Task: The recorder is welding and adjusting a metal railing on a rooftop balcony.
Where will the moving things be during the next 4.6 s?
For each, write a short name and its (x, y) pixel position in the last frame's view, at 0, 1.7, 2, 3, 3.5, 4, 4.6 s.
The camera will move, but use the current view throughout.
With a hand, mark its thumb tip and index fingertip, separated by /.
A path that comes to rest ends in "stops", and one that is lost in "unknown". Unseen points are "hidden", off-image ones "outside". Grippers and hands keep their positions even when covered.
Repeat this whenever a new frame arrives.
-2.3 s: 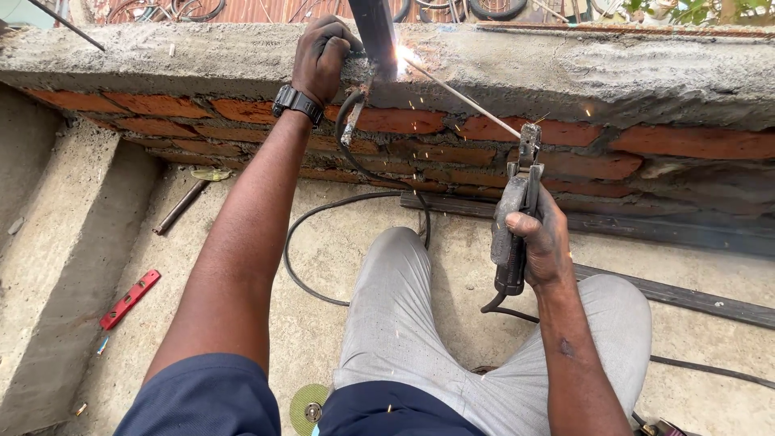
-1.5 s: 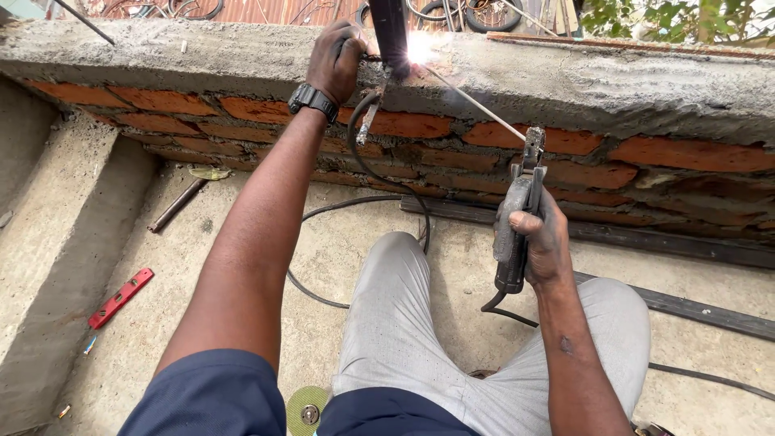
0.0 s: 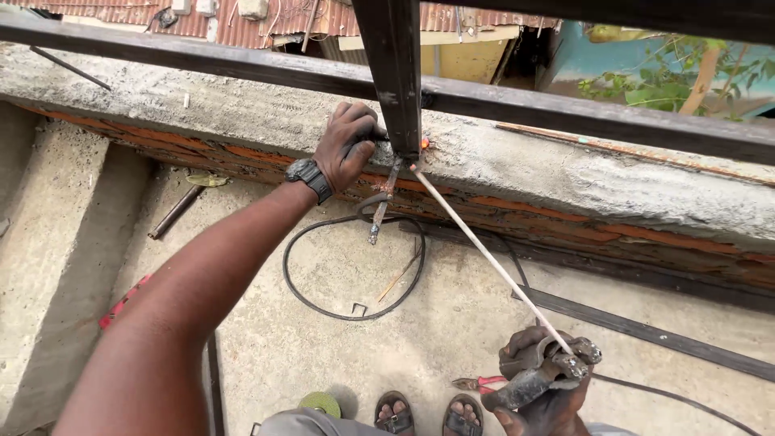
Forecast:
black electrode holder with welding rod: (545, 373) hidden hidden hidden hidden outside outside

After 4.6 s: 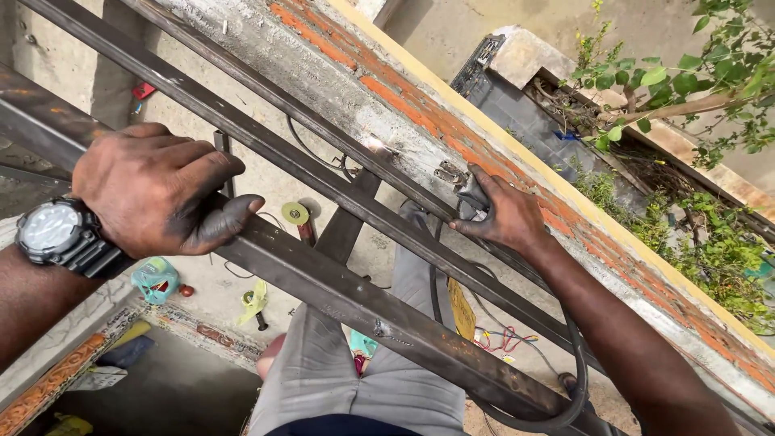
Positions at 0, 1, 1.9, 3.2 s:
black electrode holder with welding rod: (472, 196) (475, 191) (468, 186) outside
left hand: (254, 204)/(229, 171) (262, 206)/(235, 174) (262, 221)/(232, 193) (317, 84)/(293, 67)
right hand: (454, 234)/(476, 166) (459, 229)/(476, 161) (457, 224)/(464, 156) (773, 397)/outside

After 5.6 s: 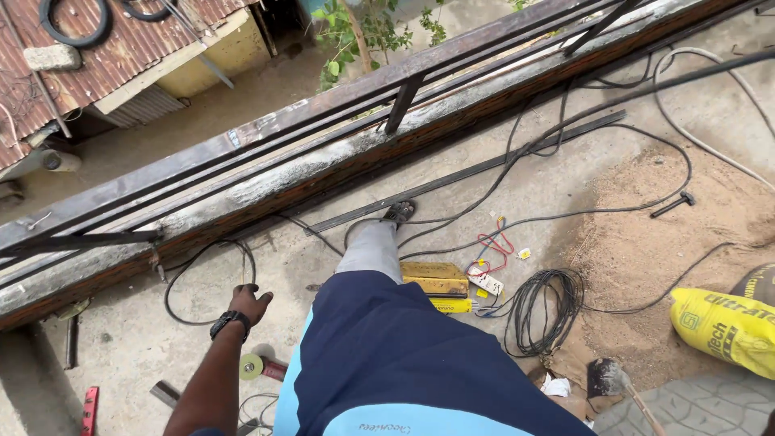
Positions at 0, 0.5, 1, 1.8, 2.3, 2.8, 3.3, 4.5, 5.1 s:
black electrode holder with welding rod: hidden hidden hidden (562, 186) (525, 216) (517, 193) (502, 196) stops
long rusty rebar rod: hidden hidden (495, 99) (451, 72) (446, 118) (458, 105) (425, 96) (426, 92) (426, 89)
left hand: (270, 293)/(253, 287) (259, 246)/(243, 243) (358, 234)/(340, 236) (385, 159)/(372, 158) (400, 142)/(393, 143) (446, 121)/(440, 113) (371, 122)/(364, 124) (367, 118)/(349, 126) (367, 121)/(351, 124)

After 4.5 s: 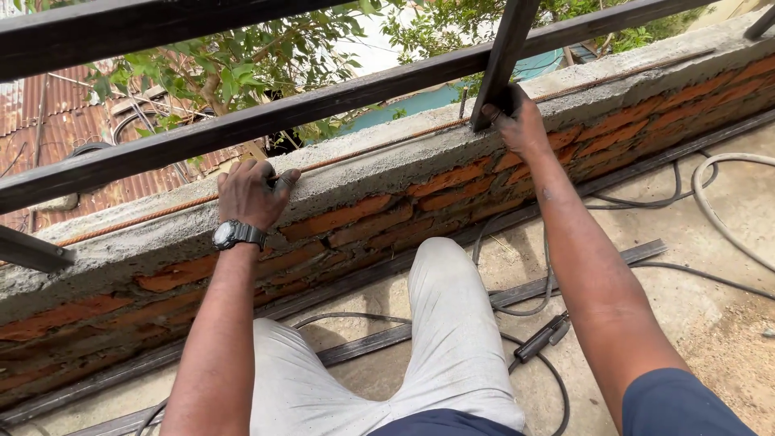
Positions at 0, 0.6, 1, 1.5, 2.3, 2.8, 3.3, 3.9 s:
long rusty rebar rod: (406, 138) (407, 137) (406, 136) (408, 155) (410, 151) (398, 152) (399, 121) (379, 132)
left hand: (299, 174)/(269, 187) (298, 177)/(271, 181) (290, 180)/(265, 184) (271, 197)/(247, 203) (327, 182)/(309, 181) (326, 179)/(311, 184) (284, 158)/(277, 162) (274, 172)/(265, 172)
right hand: (483, 107)/(492, 97) (480, 122)/(486, 109) (480, 121)/(481, 110) (485, 132)/(480, 126) (527, 114)/(527, 112) (526, 107)/(527, 100) (510, 88)/(511, 86) (483, 95)/(486, 89)

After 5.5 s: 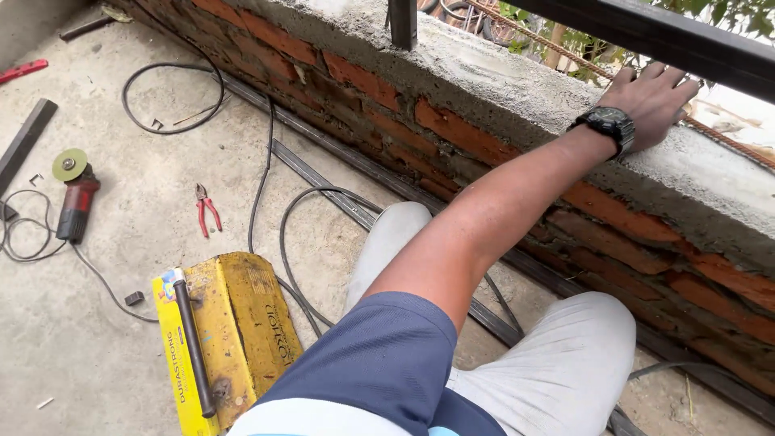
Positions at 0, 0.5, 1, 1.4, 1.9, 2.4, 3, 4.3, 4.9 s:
long rusty rebar rod: (708, 131) (716, 142) (722, 159) (774, 184) outside outside outside outside outside
left hand: (682, 107)/(686, 89) (691, 134)/(681, 104) (650, 126)/(646, 103) (669, 131)/(658, 115) (702, 156)/(693, 117) outside outside outside outside

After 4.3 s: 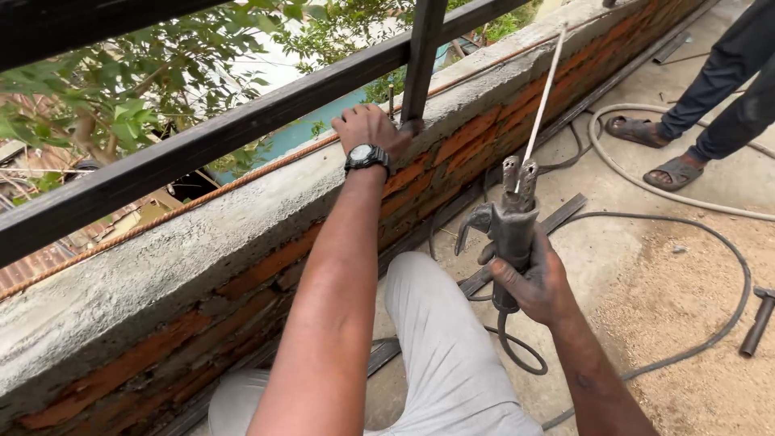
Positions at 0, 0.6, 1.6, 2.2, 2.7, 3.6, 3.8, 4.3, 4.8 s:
black electrode holder with welding rod: (512, 230) (438, 215) (434, 216) (436, 213) (440, 213) (488, 211) (479, 212) (559, 180) (448, 224)
long rusty rebar rod: (333, 139) (329, 140) (328, 142) (329, 139) (333, 138) (333, 136) (334, 135) (322, 136) (317, 138)
left hand: (420, 128)/(370, 124) (415, 127)/(373, 120) (417, 128)/(374, 118) (422, 126)/(374, 118) (424, 125)/(379, 120) (425, 127)/(382, 118) (425, 129)/(383, 120) (403, 136)/(363, 119) (406, 131)/(363, 121)
right hand: (494, 266)/(503, 230) (450, 259)/(445, 203) (447, 258)/(442, 200) (453, 256)/(446, 198) (456, 254)/(450, 197) (489, 246)/(477, 208) (479, 250)/(476, 199) (556, 230)/(517, 204) (454, 265)/(456, 206)

